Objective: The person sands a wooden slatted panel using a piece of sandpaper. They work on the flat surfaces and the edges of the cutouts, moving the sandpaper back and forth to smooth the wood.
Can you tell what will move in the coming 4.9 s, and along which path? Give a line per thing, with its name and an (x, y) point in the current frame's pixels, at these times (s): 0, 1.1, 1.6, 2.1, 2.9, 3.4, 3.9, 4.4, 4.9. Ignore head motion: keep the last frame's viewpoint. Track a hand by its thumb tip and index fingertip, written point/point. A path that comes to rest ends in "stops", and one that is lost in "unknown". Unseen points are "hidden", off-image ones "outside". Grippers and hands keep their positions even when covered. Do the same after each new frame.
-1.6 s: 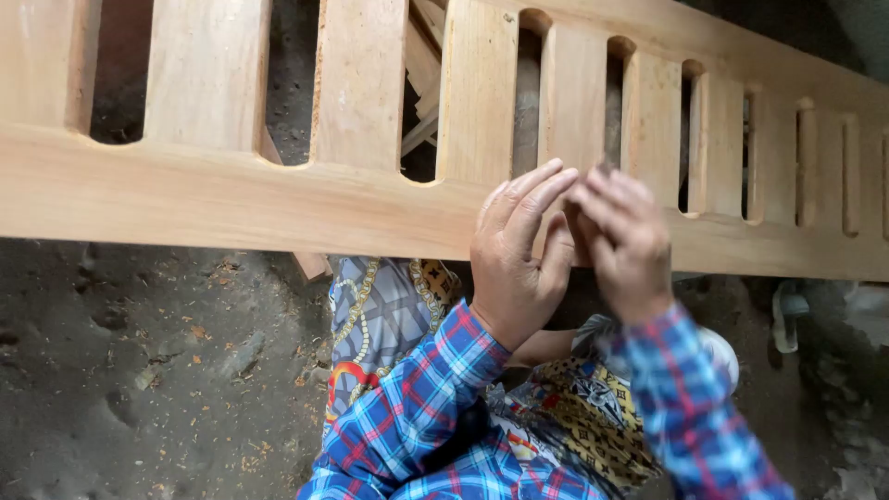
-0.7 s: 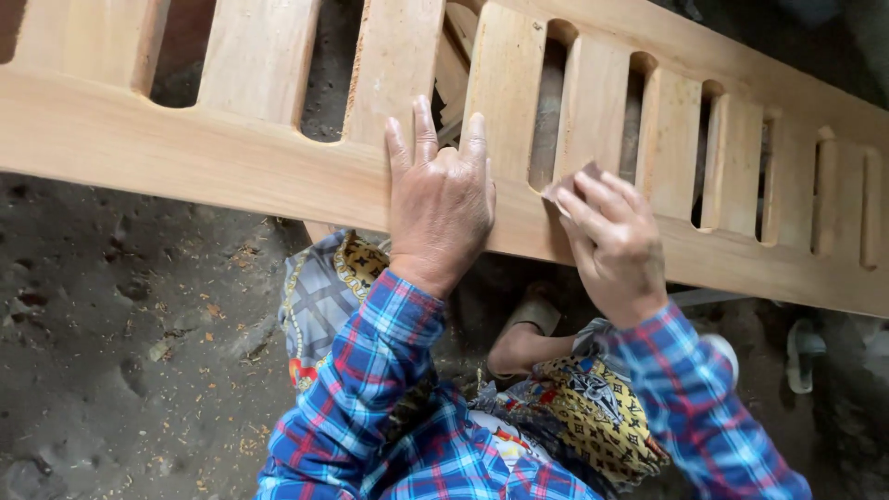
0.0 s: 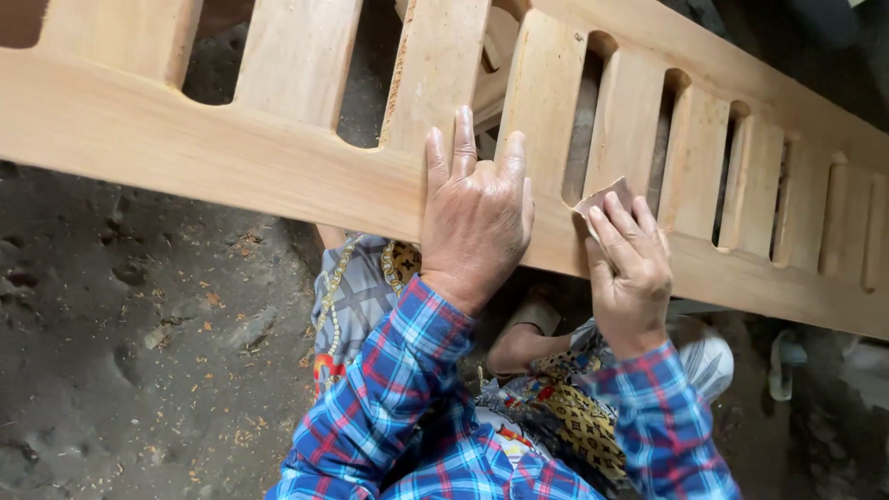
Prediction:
folded reddish-brown sandpaper: (606, 207) (647, 85) (645, 153) (674, 98) (722, 137) (595, 189) (611, 113) (607, 114) (597, 180)
left hand: (520, 193)/(517, 132) (530, 193)/(522, 139) (536, 195)/(526, 135) (546, 197)/(530, 137) (549, 199)/(533, 135) (546, 200)/(530, 136) (544, 196)/(525, 137) (543, 195)/(526, 136) (525, 190)/(526, 137)
right hand: (592, 238)/(594, 212) (642, 104)/(643, 81) (637, 191)/(643, 155) (662, 114)/(675, 79) (733, 126)/(750, 102) (587, 224)/(580, 192) (602, 142)/(585, 130) (604, 147)/(582, 136) (586, 211)/(570, 199)

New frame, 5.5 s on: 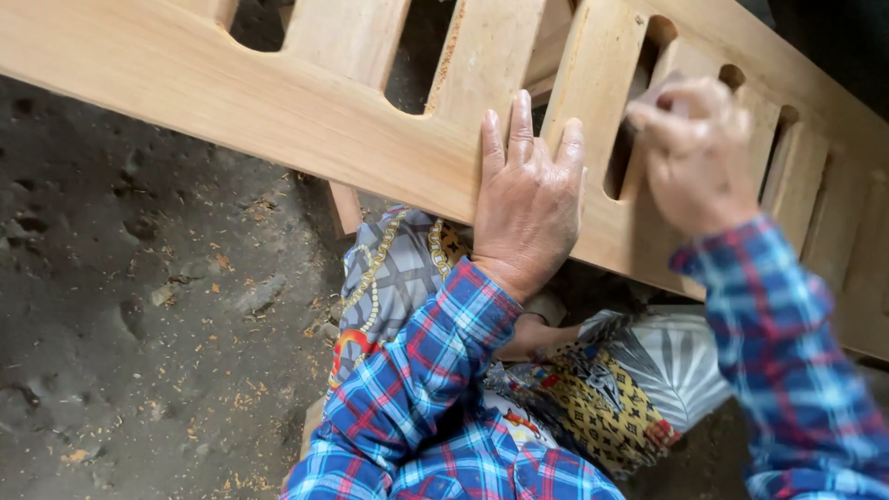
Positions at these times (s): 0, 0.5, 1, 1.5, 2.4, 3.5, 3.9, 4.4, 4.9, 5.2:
folded reddish-brown sandpaper: (661, 100) (660, 97) (647, 175) (672, 51) (688, 63) (642, 168) (665, 55) (645, 171) (687, 69) (656, 205)
right hand: (656, 121)/(632, 115) (661, 110)/(635, 105) (634, 209)/(620, 188) (654, 79)/(642, 65) (673, 87)/(668, 59) (625, 197)/(611, 186) (649, 83)/(643, 79) (630, 192)/(621, 176) (676, 91)/(670, 69) (642, 238)/(640, 214)

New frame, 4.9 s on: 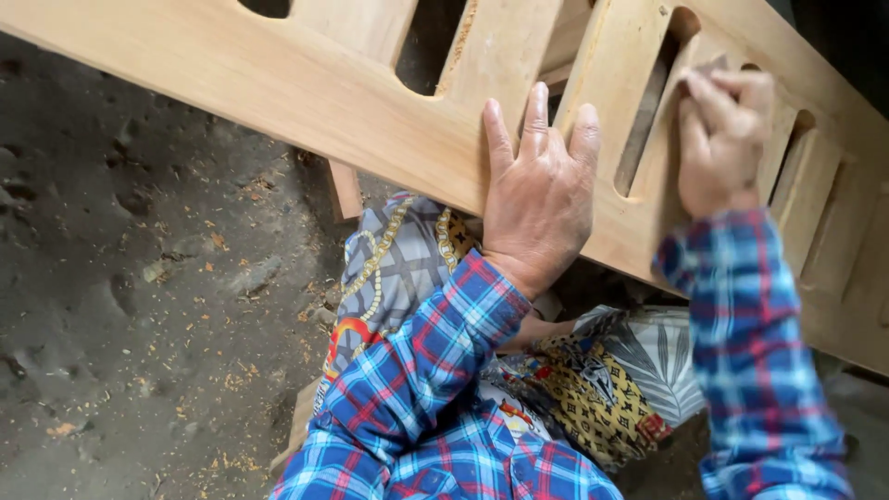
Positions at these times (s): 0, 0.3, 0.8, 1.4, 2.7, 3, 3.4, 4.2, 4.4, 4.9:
folded reddish-brown sandpaper: (707, 72) (666, 210) (727, 64) (726, 274) (735, 76) (739, 163) (781, 109) (770, 111) (717, 176) (743, 130)
left hand: (570, 172)/(587, 111) (575, 176)/(591, 108) (591, 168)/(588, 98) (664, 219)/(666, 161) (731, 113)/(731, 109) (727, 208)/(725, 205) (752, 164)/(735, 164) (756, 161)/(754, 160) (705, 227)/(720, 223) (729, 188)/(716, 193)
right hand: (695, 95)/(689, 71) (649, 242)/(649, 219) (708, 85)/(708, 60) (763, 277)/(739, 255) (757, 255)/(776, 241) (775, 258)/(795, 242) (776, 258)/(792, 244) (766, 254)/(781, 239) (763, 250)/(779, 236) (760, 250)/(768, 237)

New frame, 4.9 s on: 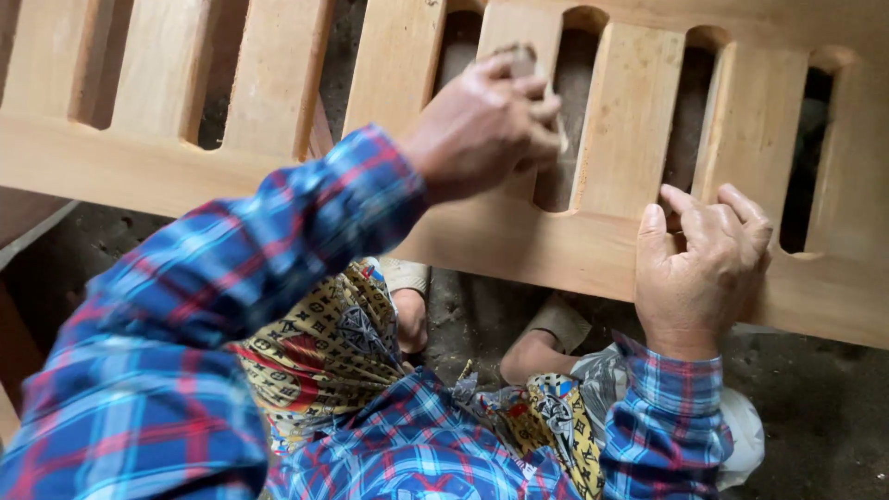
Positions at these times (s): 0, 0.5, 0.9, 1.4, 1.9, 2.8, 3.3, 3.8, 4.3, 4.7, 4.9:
folded reddish-brown sandpaper: (525, 86) (552, 32) (519, 136) (548, 65) (534, 56) (546, 63) (575, 48) (448, 147) (517, 105) (497, 163) (497, 175)
left hand: (549, 149)/(532, 158) (576, 88)/(554, 104) (528, 196)/(544, 190) (568, 130)/(555, 140) (536, 100)/(558, 113) (553, 100)/(555, 111) (588, 84)/(560, 92) (440, 165)/(481, 152) (562, 152)/(568, 123) (545, 201)/(550, 174) (527, 223)/(550, 192)
right hand: (656, 211)/(662, 192) (654, 208)/(663, 198) (648, 214)/(655, 234) (644, 216)/(651, 238) (647, 214)/(656, 238) (649, 212)/(659, 236) (650, 208)/(658, 233) (649, 207)/(662, 232) (637, 204)/(665, 187) stops

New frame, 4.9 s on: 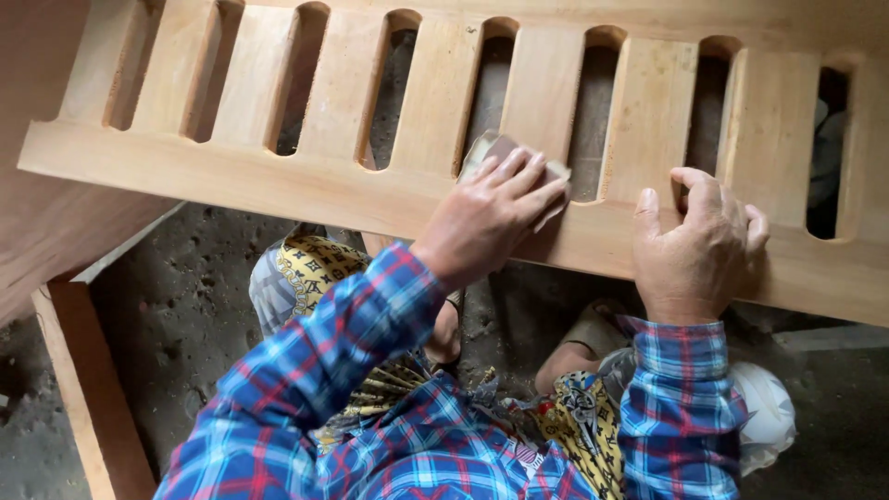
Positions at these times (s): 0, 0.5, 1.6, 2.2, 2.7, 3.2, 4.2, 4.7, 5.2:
folded reddish-brown sandpaper: (514, 169) (535, 89) (509, 198) (546, 65) (364, 187) (561, 259) (442, 39) (513, 212) (743, 207)
left hand: (542, 212)/(563, 185) (581, 121)/(577, 110) (542, 237)/(560, 208) (593, 88)/(599, 79) (407, 207)/(409, 187) (577, 308)/(595, 276) (487, 57)/(485, 42) (515, 227)/(532, 205) (579, 235)/(555, 165)
right hand: (648, 198)/(674, 178) (650, 199)/(674, 182) (651, 199)/(668, 181) (660, 198)/(671, 184) (672, 188)/(672, 181) (678, 186)/(685, 175) (670, 198)/(664, 195) (559, 250)/(619, 180) (734, 208)/(742, 221)

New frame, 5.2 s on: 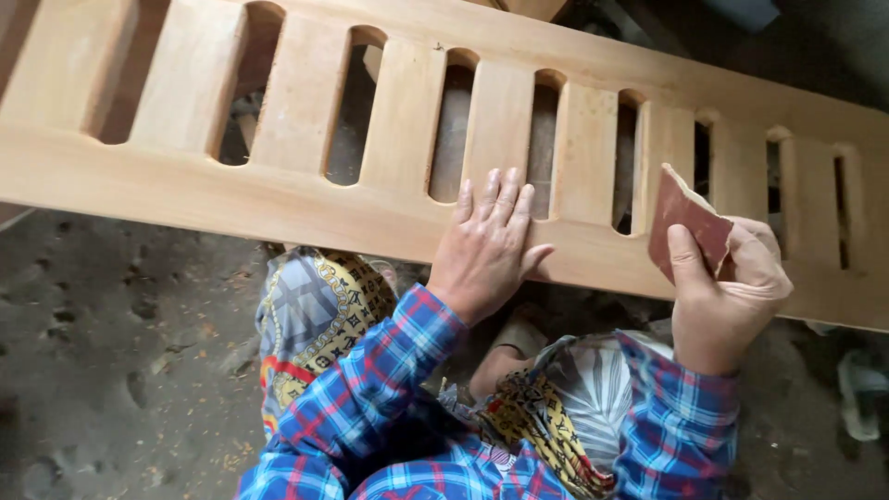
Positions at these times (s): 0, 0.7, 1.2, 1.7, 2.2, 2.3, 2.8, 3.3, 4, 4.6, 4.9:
folded reddish-brown sandpaper: (689, 226) (583, 212) (560, 208) (546, 126) (496, 88) (497, 78) (485, 162) (484, 172) (485, 106) (507, 77) (487, 198)
left hand: (552, 249)/(529, 187) (543, 169)/(529, 104) (529, 258)/(513, 199) (505, 206)/(499, 151) (454, 196)/(461, 160) (457, 196)/(462, 161) (459, 202)/(460, 164) (414, 185)/(422, 153) (410, 175)/(418, 149) (427, 180)/(436, 162) (428, 179)/(439, 165)
right hand: (682, 227)/(689, 237) (574, 219)/(587, 194) (550, 233)/(545, 211) (542, 145)/(536, 127) (495, 113)/(487, 99) (494, 101)/(489, 87) (481, 194)/(470, 183) (478, 199)/(475, 179) (475, 133)/(475, 120) (499, 97)/(505, 94) (483, 229)/(475, 209)

